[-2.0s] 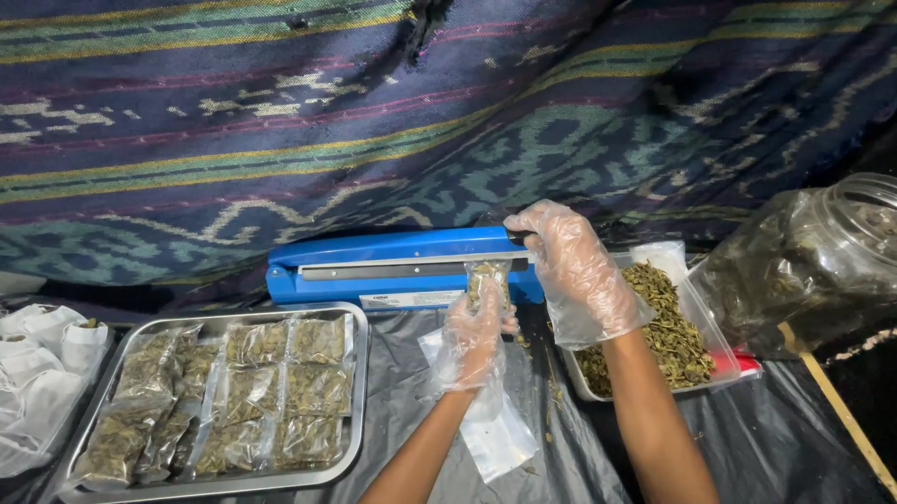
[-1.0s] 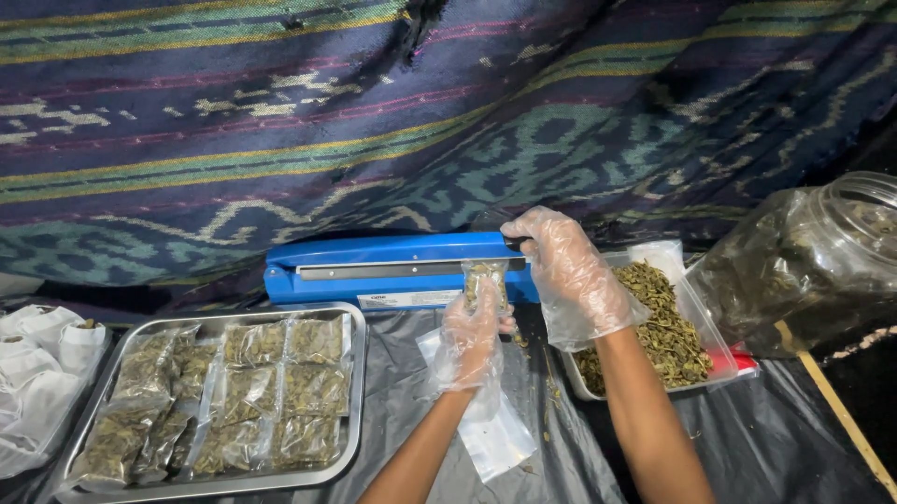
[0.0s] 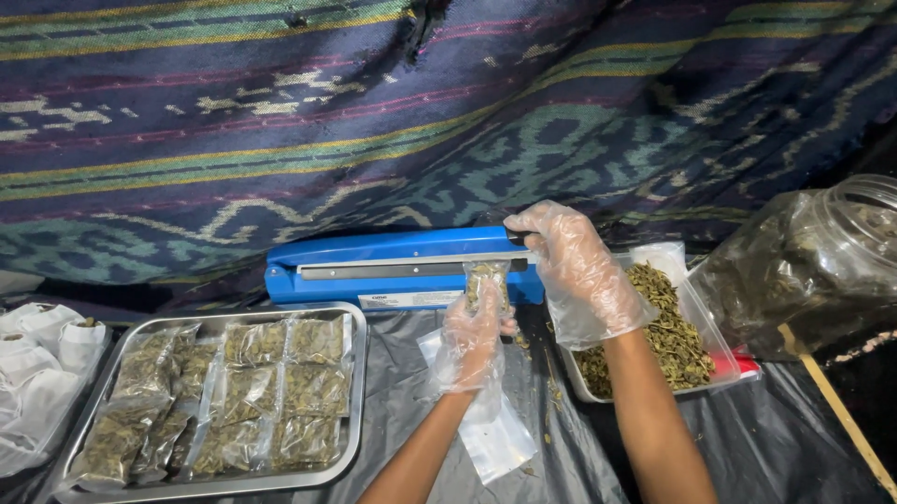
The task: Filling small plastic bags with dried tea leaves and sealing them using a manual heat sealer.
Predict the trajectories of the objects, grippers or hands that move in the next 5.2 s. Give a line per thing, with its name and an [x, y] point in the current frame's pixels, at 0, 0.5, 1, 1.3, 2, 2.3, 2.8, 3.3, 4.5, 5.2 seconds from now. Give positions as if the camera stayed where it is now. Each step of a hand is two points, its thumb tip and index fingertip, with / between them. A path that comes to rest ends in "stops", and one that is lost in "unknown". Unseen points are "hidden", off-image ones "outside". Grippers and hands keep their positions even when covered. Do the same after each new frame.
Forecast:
blue heat sealer lever arm: [406, 244] [405, 243] [406, 242] [405, 241] [406, 242] [406, 242] [406, 241] [406, 241] [408, 221] [411, 201]
left hand: [494, 286]/[500, 300] [494, 288]/[496, 295] [493, 290]/[494, 297] [490, 288]/[489, 293] [468, 300]/[470, 293] [480, 306]/[473, 295] [496, 308]/[476, 293] [481, 299]/[470, 297] [482, 297]/[473, 296] [473, 298]/[467, 296]
right hand: [519, 241]/[504, 225] [504, 229]/[506, 210] [509, 231]/[507, 214] [512, 229]/[506, 214] [518, 232]/[504, 215] [517, 231]/[504, 212] [520, 231]/[503, 213] [518, 229]/[502, 210] [521, 212]/[498, 183] [573, 204]/[560, 189]

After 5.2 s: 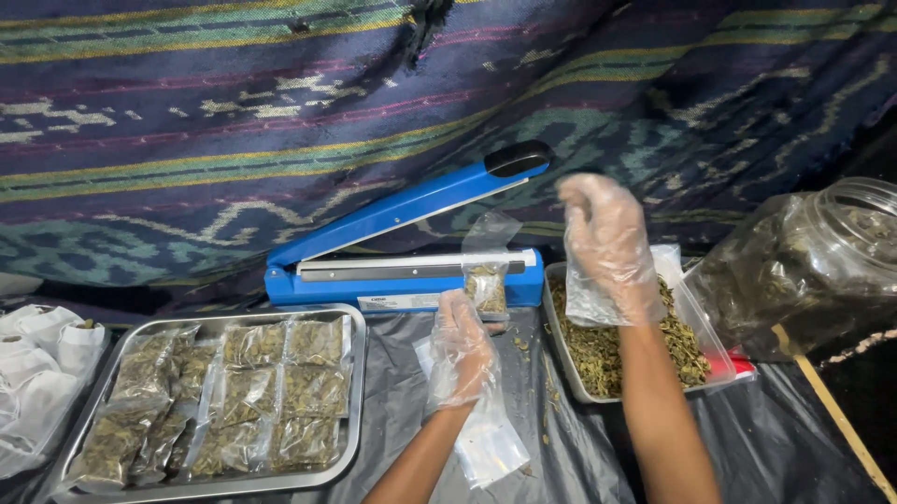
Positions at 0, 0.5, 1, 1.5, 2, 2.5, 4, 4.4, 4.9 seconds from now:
clear plastic bag with tea leaves: [485, 274] [485, 273] [485, 275] [485, 274] [485, 275] [484, 274] [508, 278] [515, 277] [517, 275]
left hand: [471, 299]/[466, 297] [473, 297]/[469, 295] [473, 296]/[469, 295] [470, 299]/[474, 299] [472, 298]/[474, 296] [482, 286]/[482, 298] [526, 300]/[505, 291] [549, 313]/[525, 300] [544, 313]/[529, 303]
right hand: [569, 206]/[557, 191] [546, 264]/[530, 255] [543, 264]/[528, 251] [543, 262]/[528, 252] [543, 261]/[530, 252] [540, 257]/[530, 249] [536, 227]/[531, 229] [541, 226]/[532, 228] [550, 228]/[531, 218]

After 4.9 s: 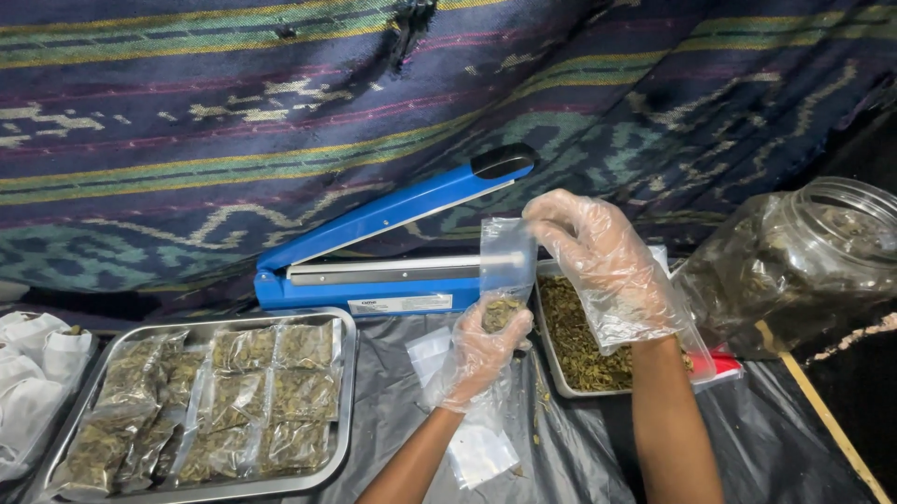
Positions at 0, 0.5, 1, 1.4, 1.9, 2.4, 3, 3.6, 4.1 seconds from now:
clear plastic bag with tea leaves: [506, 276] [499, 292] [502, 290] stops
left hand: [533, 313]/[518, 304] [534, 308]/[516, 298] [539, 318]/[529, 296] [533, 306]/[522, 298] [528, 296]/[511, 291] [525, 291]/[504, 290] [511, 300]/[488, 276] [513, 304]/[497, 284] [517, 305]/[496, 284]
right hand: [536, 229]/[518, 220] [534, 243]/[519, 229] [515, 264]/[510, 235] [517, 250]/[518, 218] [518, 259]/[510, 225] [517, 264]/[509, 231] [519, 264]/[506, 233] [515, 269]/[506, 238] [516, 272]/[500, 243]

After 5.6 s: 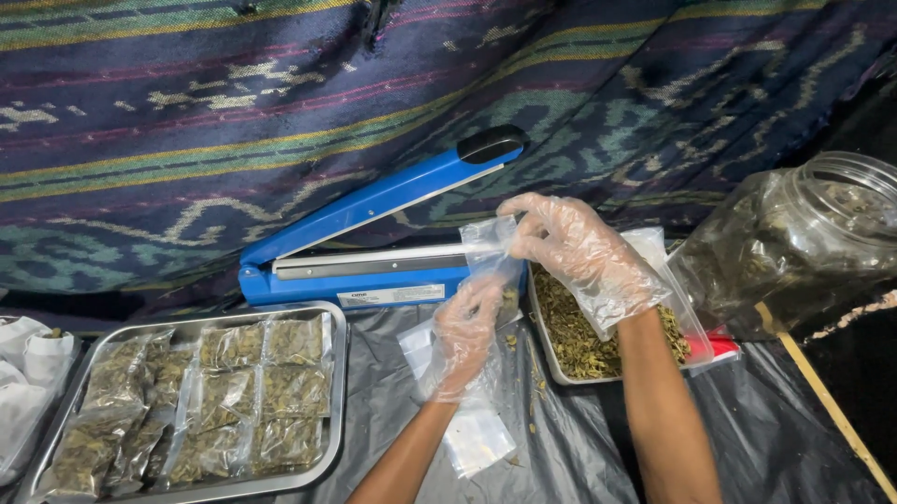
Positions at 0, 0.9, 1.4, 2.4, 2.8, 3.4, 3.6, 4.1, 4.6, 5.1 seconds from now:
clear plastic bag with tea leaves: [496, 269] [502, 272] [500, 275] [502, 286] [503, 285] [495, 281] [497, 281] [504, 285] stops
left hand: [510, 279]/[496, 273] [517, 278]/[494, 278] [508, 285]/[472, 236] [507, 259]/[495, 259] [502, 257]/[498, 253] [483, 239]/[483, 238] [487, 239]/[488, 239] [498, 246]/[498, 248] [501, 250]/[505, 253] [504, 251]/[509, 248]
right hand: [511, 247]/[497, 215] [514, 242]/[501, 235] [512, 260]/[506, 262] [533, 261]/[528, 263] [548, 250]/[539, 243] [563, 286]/[559, 276] [556, 292]/[557, 285] [568, 272]/[562, 266] [540, 229]/[535, 219] [522, 241]/[514, 235]

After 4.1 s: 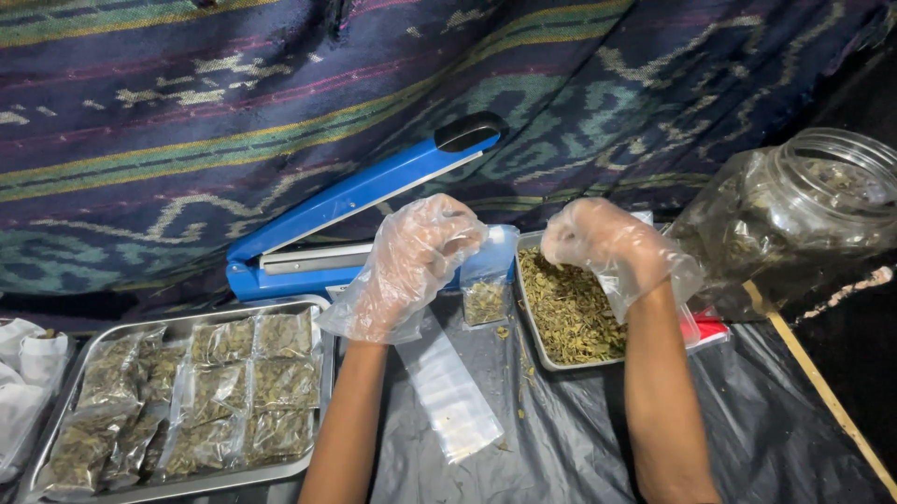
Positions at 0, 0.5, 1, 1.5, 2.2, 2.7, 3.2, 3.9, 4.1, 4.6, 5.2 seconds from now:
right hand: [555, 262]/[549, 257] [521, 220]/[515, 210] [502, 233]/[495, 227] [504, 239]/[497, 233] [537, 236]/[535, 233] [548, 258]/[545, 251] [540, 267]/[544, 271] [546, 226]/[540, 225] [546, 212]/[537, 204] [513, 232]/[503, 226] [513, 245]/[501, 241]

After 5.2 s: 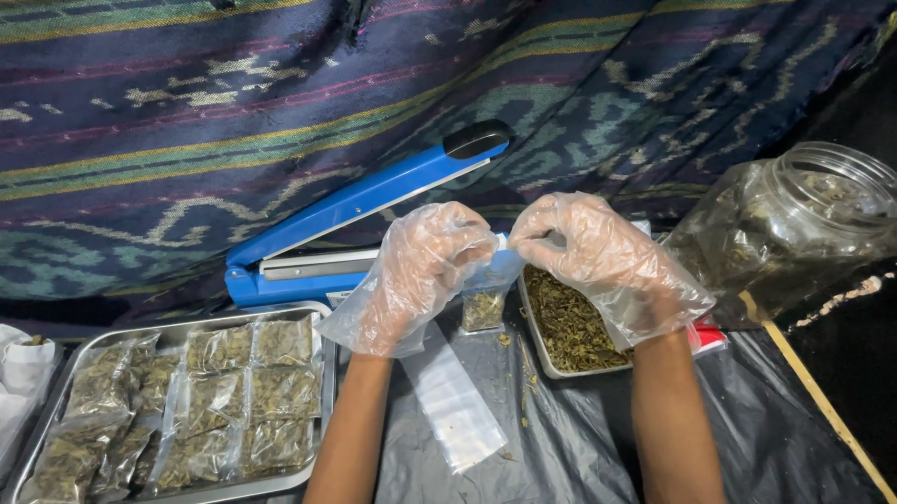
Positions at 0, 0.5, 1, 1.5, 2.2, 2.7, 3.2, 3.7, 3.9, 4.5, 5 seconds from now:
left hand: [495, 242]/[494, 237] [502, 250]/[500, 249] [492, 251]/[489, 247] [516, 313]/[456, 221] [530, 339]/[451, 273] [525, 333]/[449, 274] [505, 343]/[451, 279] [509, 345]/[464, 274] stops
right hand: [518, 249]/[506, 245] [505, 291]/[487, 277] [508, 285]/[503, 281] [493, 257]/[490, 247] [488, 271]/[481, 262] [516, 248]/[509, 233] [517, 256]/[509, 242] [492, 245]/[485, 233] [484, 244]/[472, 242] [480, 250]/[473, 246] [482, 244]/[480, 241]

